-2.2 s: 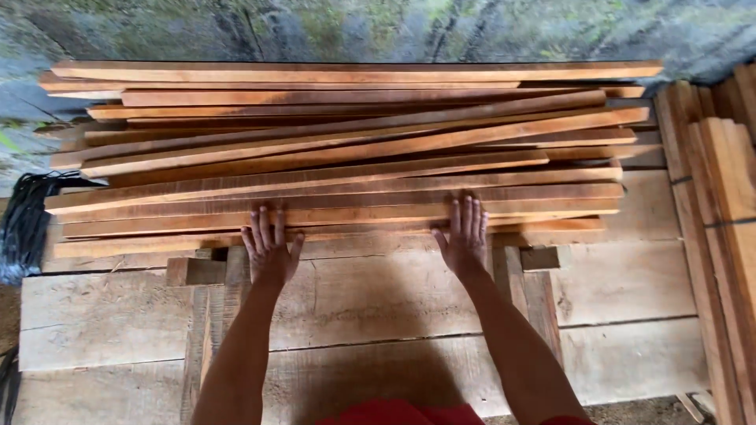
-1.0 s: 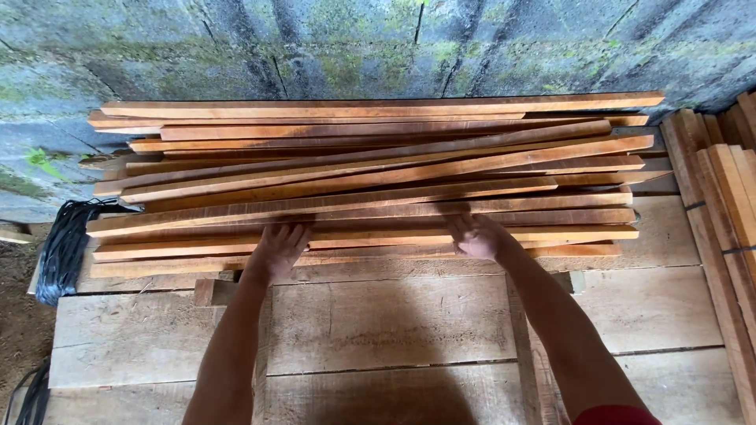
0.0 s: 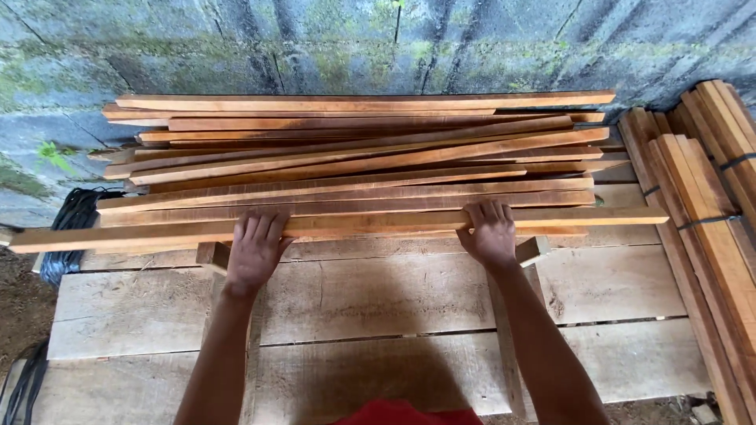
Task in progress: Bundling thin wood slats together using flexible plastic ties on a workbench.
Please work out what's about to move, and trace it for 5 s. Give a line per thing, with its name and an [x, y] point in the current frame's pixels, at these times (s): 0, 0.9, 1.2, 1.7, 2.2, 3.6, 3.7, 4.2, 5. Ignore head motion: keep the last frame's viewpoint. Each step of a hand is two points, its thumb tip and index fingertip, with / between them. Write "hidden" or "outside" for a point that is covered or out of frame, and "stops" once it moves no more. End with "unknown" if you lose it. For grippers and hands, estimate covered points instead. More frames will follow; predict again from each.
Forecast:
pale orange wood slat: [348, 223] [350, 277] [359, 276] [360, 277] [357, 278] [357, 276] [357, 280] [358, 372] [365, 382]
left hand: [295, 238]/[284, 215] [303, 289]/[302, 267] [318, 289]/[304, 269] [373, 282]/[365, 264] [297, 275]/[287, 272] [310, 284]/[306, 266] [317, 291]/[304, 272] [318, 390]/[301, 365] [329, 388]/[329, 385]
right hand: [467, 225]/[467, 212] [445, 277]/[446, 263] [426, 284]/[443, 262] [380, 280]/[381, 264] [443, 272]/[451, 263] [446, 282]/[453, 266] [450, 286]/[456, 273] [461, 381]/[468, 361] [444, 391]/[444, 385]

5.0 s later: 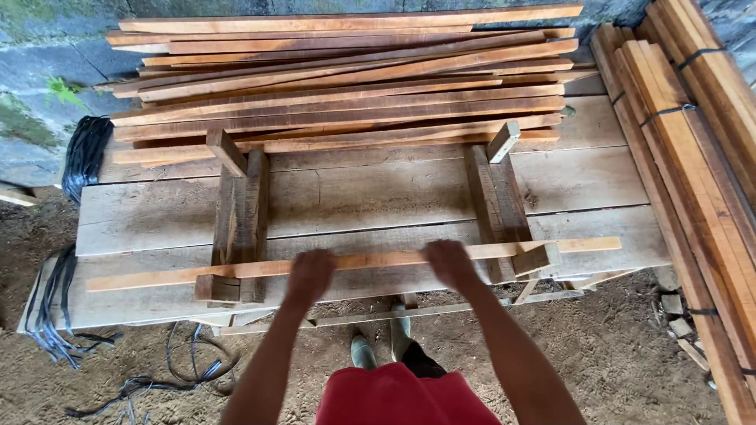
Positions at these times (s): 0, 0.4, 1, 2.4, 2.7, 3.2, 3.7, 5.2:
orange-brown wood slat: [366, 56] [366, 56] [366, 56] [373, 55] [378, 53] [357, 106] [337, 191] [356, 247]
left hand: [329, 264]/[329, 263] [298, 245]/[293, 258] [308, 185]/[307, 184] [297, 89]/[283, 84] [299, 94]/[286, 70] [323, 134]/[306, 117] [313, 207]/[295, 195] [293, 262]/[292, 248]
right hand: [428, 257]/[428, 254] [456, 235]/[465, 248] [440, 149]/[447, 152] [406, 75]/[418, 58] [424, 80]/[431, 56] [412, 125]/[422, 101] [416, 200]/[430, 184] [459, 251]/[453, 234]

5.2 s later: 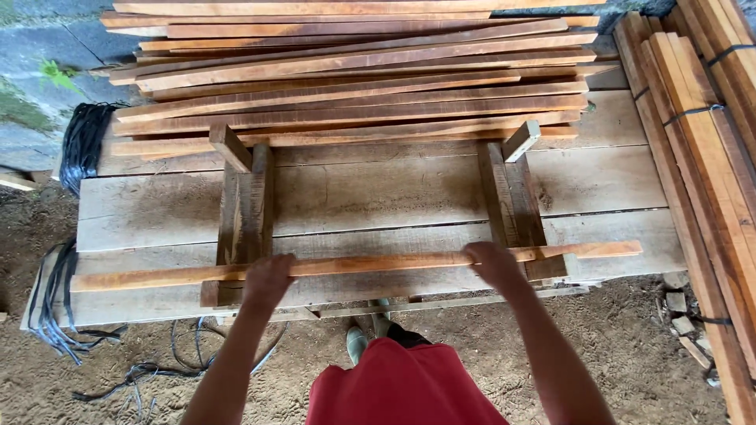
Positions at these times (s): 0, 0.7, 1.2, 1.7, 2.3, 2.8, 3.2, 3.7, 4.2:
tan and brown wood slat: [364, 59] [364, 59] [364, 59] [364, 59] [364, 59] [359, 67] [356, 86] [369, 137] [358, 246]
left hand: [292, 278]/[291, 263] [302, 279]/[282, 271] [300, 248]/[284, 261] [287, 166]/[286, 169] [280, 95]/[279, 73] [278, 91]/[276, 85] [276, 116]/[273, 95] [289, 159]/[274, 136] [296, 260]/[289, 243]
right hand: [472, 266]/[466, 248] [488, 269]/[487, 247] [486, 243]/[482, 238] [461, 160]/[459, 159] [428, 67]/[424, 45] [428, 70]/[431, 55] [445, 90]/[449, 66] [466, 147]/[474, 116] [455, 251]/[458, 233]

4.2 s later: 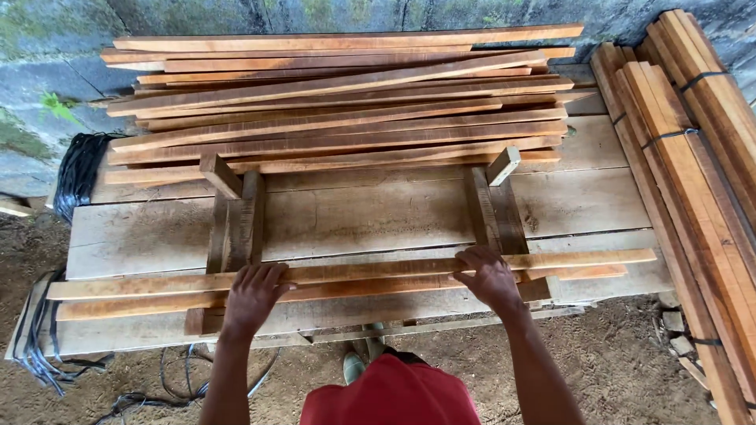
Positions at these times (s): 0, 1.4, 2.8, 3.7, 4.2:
tan and brown wood slat: [354, 272] [353, 282] [353, 284] [360, 283] [355, 287]
left hand: [290, 285]/[284, 268] [285, 299]/[275, 277] [262, 299]/[266, 280] [273, 305]/[266, 288] [304, 283]/[299, 290]
right hand: [455, 276]/[458, 258] [458, 285]/[455, 264] [485, 287]/[484, 276] [493, 287]/[497, 275] [440, 277]/[452, 275]

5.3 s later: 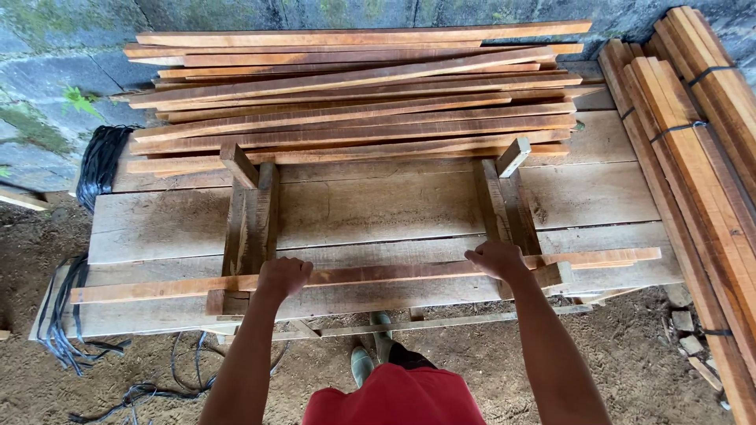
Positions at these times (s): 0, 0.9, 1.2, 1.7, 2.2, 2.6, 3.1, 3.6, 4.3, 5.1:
dark reddish-brown wood slat: [357, 133] [357, 133] [357, 133] [357, 133] [357, 133] [357, 133] [357, 133] [362, 137] [396, 119] [360, 175]
left hand: [311, 264]/[299, 281] [291, 252]/[292, 259] [295, 250]/[296, 252] [306, 250]/[295, 254] [301, 186]/[297, 192] [295, 154]/[292, 135] [304, 147]/[295, 128] [295, 146]/[292, 134] [288, 137]/[295, 123] [301, 191]/[304, 166]
right hand: [467, 256]/[480, 270] [472, 238]/[474, 242] [465, 243]/[464, 244] [457, 224]/[468, 225] [456, 167]/[458, 173] [440, 137]/[441, 130] [427, 133]/[434, 116] [431, 142]/[435, 124] [464, 118]/[465, 105] [456, 191]/[473, 184]

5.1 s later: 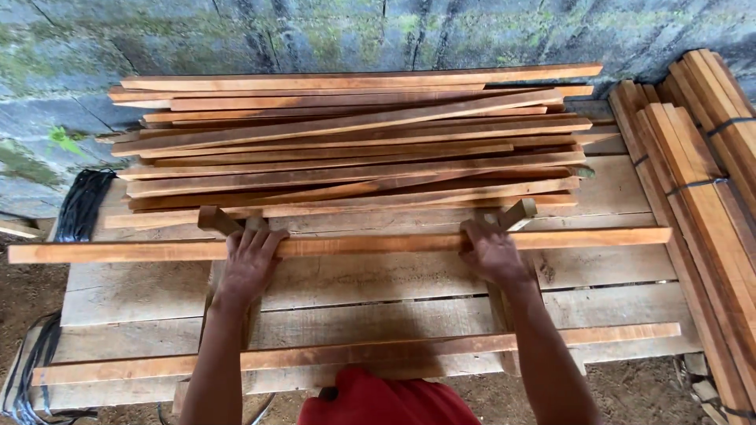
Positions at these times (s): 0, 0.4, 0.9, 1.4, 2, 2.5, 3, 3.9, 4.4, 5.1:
dark reddish-brown wood slat: [348, 244] [360, 278] [357, 291] [358, 321] [356, 325] [361, 329] [358, 323] [358, 328] [362, 323] [362, 333]
left hand: [282, 261]/[286, 236] [312, 291]/[301, 276] [313, 296]/[298, 297] [301, 330]/[285, 338] [333, 331]/[310, 339] [307, 337]/[281, 344] [292, 327]/[287, 318] [304, 336]/[287, 340] [293, 325]/[290, 319] [279, 335]/[271, 331]
right hand: [455, 260]/[476, 249] [452, 289]/[456, 271] [431, 291]/[445, 289] [434, 321]/[453, 327] [410, 327]/[436, 334] [441, 332]/[470, 335] [451, 321]/[459, 313] [442, 329]/[458, 331] [453, 318]/[458, 313] [460, 320]/[482, 323]

